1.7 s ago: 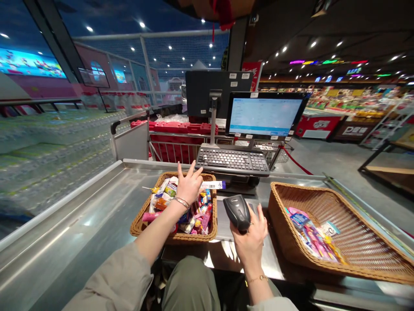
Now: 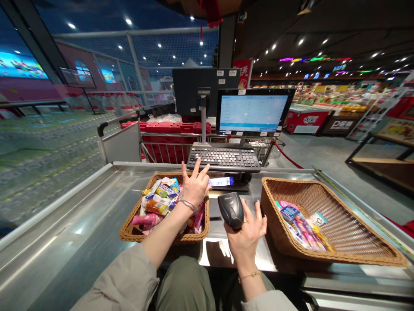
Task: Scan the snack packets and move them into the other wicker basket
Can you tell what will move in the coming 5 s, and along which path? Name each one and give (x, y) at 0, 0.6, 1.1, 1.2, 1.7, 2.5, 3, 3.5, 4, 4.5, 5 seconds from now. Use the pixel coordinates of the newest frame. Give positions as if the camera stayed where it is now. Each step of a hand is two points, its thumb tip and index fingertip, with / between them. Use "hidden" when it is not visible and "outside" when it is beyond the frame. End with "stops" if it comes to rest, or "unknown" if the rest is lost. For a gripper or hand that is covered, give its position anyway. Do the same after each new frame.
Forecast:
black handheld barcode scanner: (231, 210) (230, 210) (235, 210) (238, 211) (260, 211) (308, 220) (342, 233) (352, 239) (314, 223) (255, 204) (222, 211)
white and purple stick packet: (220, 181) (219, 180) (223, 179) (226, 180) (237, 181) (263, 187) (284, 194) (293, 226) stops
left hand: (210, 184)/(210, 183) (210, 182)/(210, 182) (215, 183)/(214, 181) (217, 183)/(215, 181) (227, 179)/(227, 180) (260, 181)/(261, 179) (284, 185)/(287, 184) (292, 189)/(301, 178) (256, 203)/(255, 186) (199, 207)/(198, 189) unknown
right hand: (228, 217)/(234, 211) (228, 218)/(233, 213) (230, 218)/(239, 210) (233, 217)/(242, 209) (252, 216)/(267, 207) (291, 220)/(323, 221) (317, 230)/(352, 238) (326, 235)/(365, 246) (293, 224)/(317, 224) (248, 211)/(259, 201) (221, 220)/(224, 213)

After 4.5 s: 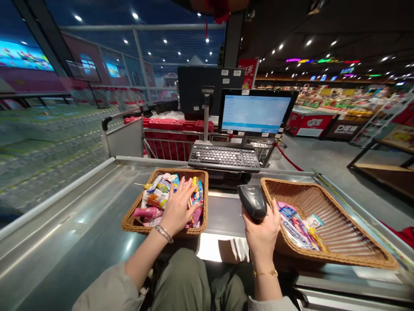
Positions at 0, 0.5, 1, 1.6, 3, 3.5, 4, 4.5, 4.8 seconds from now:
black handheld barcode scanner: (252, 202) (220, 208) (215, 210) (216, 211) (216, 212) (217, 212) (218, 212) (222, 210) (226, 209)
orange candy tube with yellow cap: (156, 200) (156, 200) (156, 200) (163, 201) (164, 204) (167, 198) (179, 190) (193, 186) (201, 185)
right hand: (245, 208)/(256, 199) (219, 216)/(222, 210) (214, 218)/(217, 209) (214, 218)/(217, 211) (214, 219)/(218, 211) (215, 219)/(219, 209) (217, 219)/(221, 209) (220, 218)/(225, 207) (223, 216)/(229, 207)

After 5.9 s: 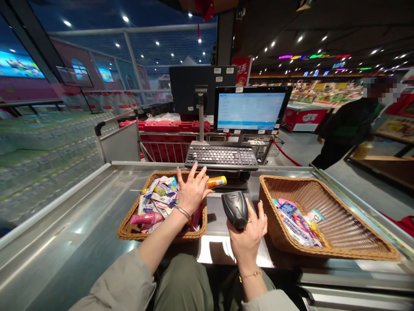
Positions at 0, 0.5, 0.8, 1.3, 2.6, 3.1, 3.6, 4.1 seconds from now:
black handheld barcode scanner: (235, 209) (235, 209) (234, 209) (234, 210) (269, 205) (314, 208) (348, 215) (299, 196)
orange candy tube with yellow cap: (216, 182) (218, 181) (217, 182) (218, 181) (244, 182) (278, 186) (317, 201) hidden
left hand: (211, 189)/(211, 178) (212, 189)/(212, 178) (212, 188)/(212, 178) (212, 189)/(213, 177) (237, 189)/(235, 176) (266, 192)/(267, 180) (301, 199)/(304, 182) (254, 194)/(254, 183)
right hand: (230, 216)/(240, 205) (231, 217)/(240, 206) (230, 217)/(239, 206) (230, 217)/(238, 207) (261, 210)/(281, 198) (299, 209)/(329, 205) (325, 213)/(356, 218) (286, 200)/(303, 194)

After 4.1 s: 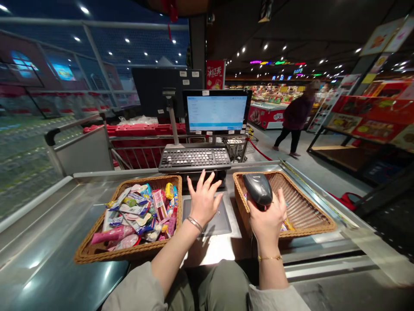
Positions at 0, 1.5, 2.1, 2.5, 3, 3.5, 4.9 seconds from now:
black handheld barcode scanner: (258, 190) (183, 208) (180, 209) (182, 209) stops
white and purple stick packet: hidden hidden hidden (124, 210) (124, 210) (124, 210) (136, 220)
left hand: (222, 193)/(222, 182) (123, 217)/(120, 203) (115, 210)/(121, 208) (135, 215)/(140, 214) (137, 226)/(142, 224) (136, 231)/(138, 232) (135, 210)/(142, 208)
right hand: (248, 195)/(262, 187) (179, 217)/(184, 205) (177, 217)/(181, 205) (179, 217)/(184, 203) (179, 218)/(185, 203) (179, 218)/(184, 204) (183, 217)/(186, 204)

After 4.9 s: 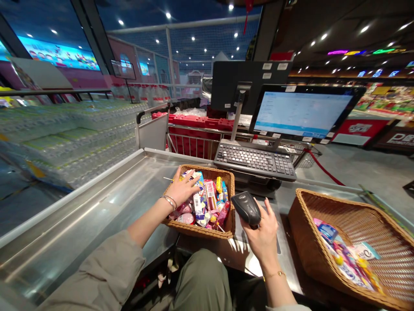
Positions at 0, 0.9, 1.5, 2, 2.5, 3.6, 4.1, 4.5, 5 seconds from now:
black handheld barcode scanner: (246, 209) (246, 210) (247, 210) (247, 211) (248, 210) (259, 210) (264, 210) stops
white and purple stick packet: (197, 201) (196, 206) (198, 207) (201, 192) (202, 192) (234, 186) (246, 183) (253, 182) (254, 182)
left hand: (194, 191)/(199, 192) (192, 207)/(194, 196) (192, 205)/(193, 201) (192, 195)/(193, 191) (193, 199)/(195, 192) (218, 187)/(222, 183) (229, 184)/(232, 180) (236, 184)/(239, 180) (237, 183)/(240, 179)
right hand: (243, 216)/(248, 204) (244, 218)/(246, 207) (245, 218)/(247, 207) (245, 217)/(248, 207) (245, 218)/(248, 207) (256, 218)/(263, 206) (260, 219)/(269, 206) stops

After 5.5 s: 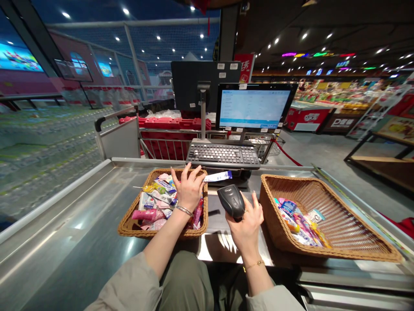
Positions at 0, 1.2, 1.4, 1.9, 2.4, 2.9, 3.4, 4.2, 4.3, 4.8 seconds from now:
black handheld barcode scanner: (232, 202) (248, 201) (257, 203) (278, 209) (314, 214) (336, 222) (332, 220) (261, 204) (253, 203) (230, 206)
white and purple stick packet: (217, 176) (227, 176) (233, 177) (249, 180) (274, 189) (298, 196) (299, 206) (301, 222) stops
left hand: (204, 181)/(207, 176) (214, 181)/(216, 176) (219, 182)/(220, 177) (235, 187)/(236, 181) (258, 192)/(260, 187) (285, 190)/(294, 188) (290, 197)/(294, 179) (224, 203)/(221, 187) (217, 204)/(214, 188) (179, 205)/(177, 189)
right hand: (228, 210)/(233, 199) (243, 208)/(253, 197) (251, 210)/(264, 197) (268, 213)/(291, 202) (298, 217)/(326, 213) (318, 220)/(339, 222) (313, 220)/(336, 221) (253, 211)/(265, 200) (246, 210)/(257, 199) (227, 214)/(232, 203)

